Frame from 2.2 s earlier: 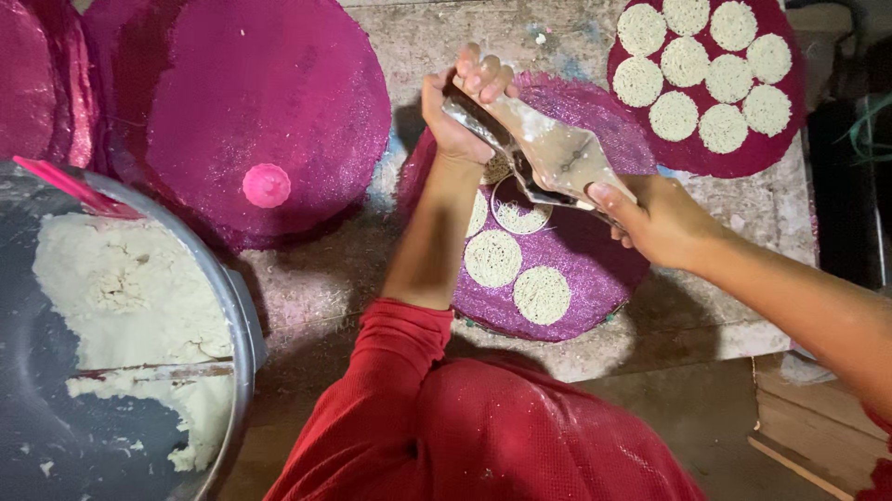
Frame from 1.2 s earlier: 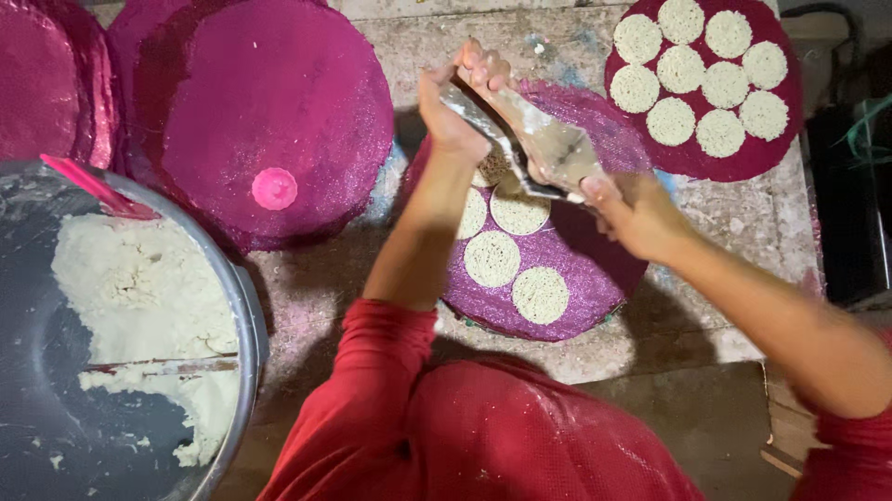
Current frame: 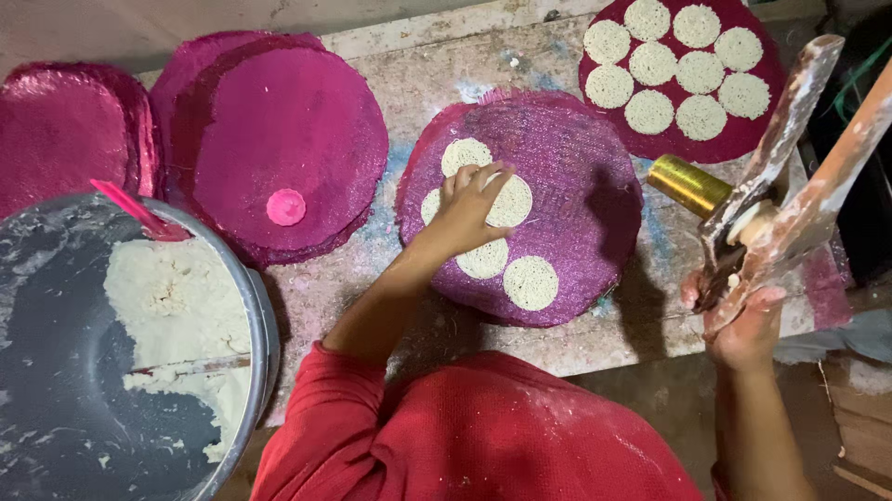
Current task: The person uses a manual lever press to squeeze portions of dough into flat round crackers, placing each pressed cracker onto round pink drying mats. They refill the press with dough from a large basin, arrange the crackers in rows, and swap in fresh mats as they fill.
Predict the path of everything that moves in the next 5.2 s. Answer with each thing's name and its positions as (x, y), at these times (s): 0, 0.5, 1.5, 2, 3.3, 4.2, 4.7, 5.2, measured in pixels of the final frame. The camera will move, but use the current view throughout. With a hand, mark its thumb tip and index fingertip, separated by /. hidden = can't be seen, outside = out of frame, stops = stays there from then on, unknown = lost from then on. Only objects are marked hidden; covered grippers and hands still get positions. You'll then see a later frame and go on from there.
wooden lever dough press with brass barrel: (748, 223) (765, 244) (573, 203) (571, 196) outside (62, 498) outside outside
thin clear ring mold: (506, 199) (542, 206) (551, 233) (551, 233) hidden hidden hidden hidden
flat wooden dough spatula: (192, 366) (192, 366) (192, 366) (192, 366) (192, 366) (192, 366) (198, 355) (237, 381)
left hand: (508, 233)/(512, 173) (539, 244)/(544, 165) (446, 125)/(488, 149) (461, 129)/(492, 153) (386, 453)/(400, 439) (121, 500)/(126, 478) outside (52, 487)/outside
right hand: (786, 296)/(732, 252) (798, 320)/(743, 269) (625, 214)/(645, 264) (620, 210)/(648, 237) outside/(404, 435) (79, 370)/(6, 362) (229, 350)/(204, 332) (266, 366)/(272, 360)

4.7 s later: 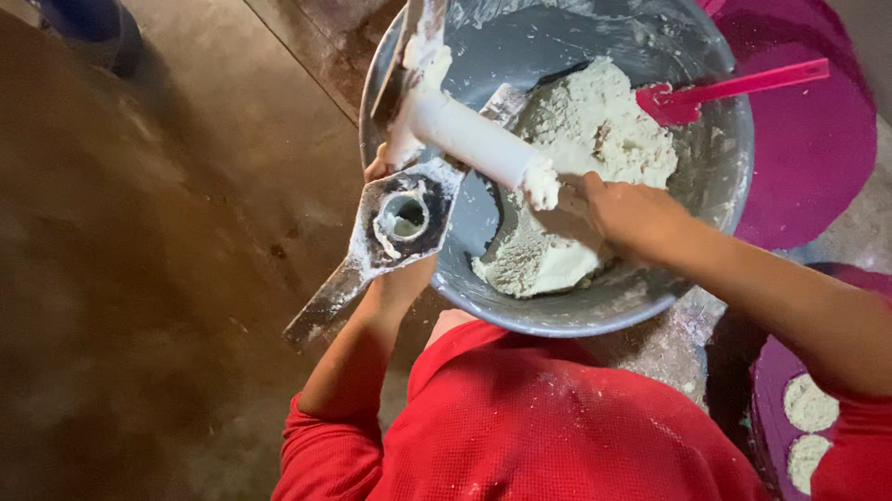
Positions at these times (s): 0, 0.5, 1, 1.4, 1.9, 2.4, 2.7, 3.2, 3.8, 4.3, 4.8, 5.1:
wooden lever dough press with brass barrel: (411, 202) (435, 204) (449, 186) (521, 213) (513, 208) (495, 200) (501, 209) (472, 180) (484, 205) (461, 171) (501, 147) (460, 130)
flat wooden dough spatula: (571, 206) (541, 244) (608, 260) (568, 239) (570, 249) (609, 221) (575, 259) (565, 225) (571, 215) (599, 175) (588, 199) (673, 156)
left hand: (442, 196)/(422, 166) (459, 185)/(424, 144) (472, 187)/(451, 131) (553, 236)/(560, 183) (543, 235)/(548, 174) (526, 210)/(517, 138) (527, 227)/(522, 176) (508, 210)/(501, 160) (499, 204)/(466, 125) (498, 163)/(468, 107) (508, 149)/(488, 96) (487, 175)/(481, 124)
right hand: (590, 230)/(582, 193) (575, 264)/(577, 263) (653, 275)/(624, 258) (613, 256)/(615, 244) (622, 263)/(620, 255) (692, 245)/(673, 232) (639, 269)/(625, 255) (644, 228)/(622, 207) (727, 240)/(684, 217) (644, 212)/(624, 172) (602, 216)/(593, 182) (690, 203)/(675, 161)

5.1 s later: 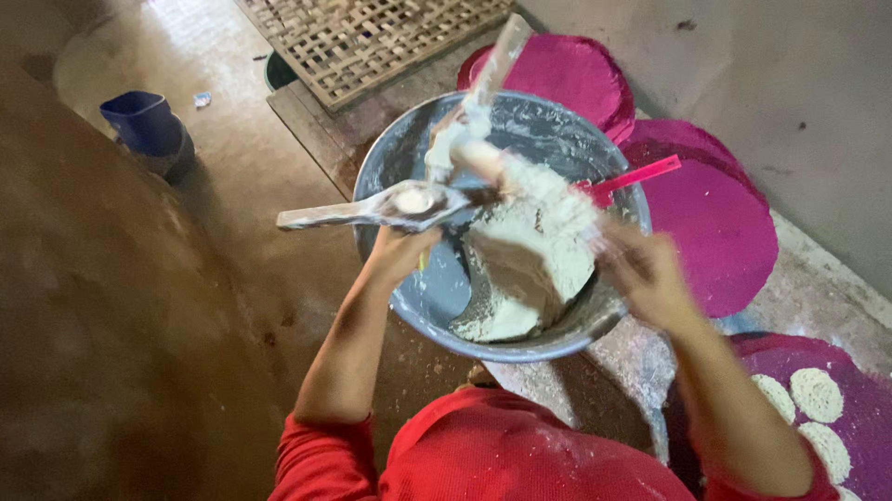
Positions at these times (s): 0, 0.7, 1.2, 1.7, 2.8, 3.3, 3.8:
wooden lever dough press with brass barrel: (421, 199) (465, 201) (400, 199) (684, 364) outside outside outside
flat wooden dough spatula: (564, 212) (541, 231) (531, 240) hidden (561, 276) stops
round purple mesh drying mat with crackers: (815, 420) (815, 420) (815, 420) (815, 420) (815, 420) (832, 491) outside
left hand: (441, 232)/(437, 196) (490, 243)/(486, 214) (441, 233)/(437, 212) (618, 404)/(642, 370) (798, 476)/(813, 409) (710, 382)/(729, 358) outside
right hand: (591, 252)/(576, 221) (554, 235)/(553, 210) (553, 271)/(547, 251) (885, 392)/(805, 288) outside outside outside

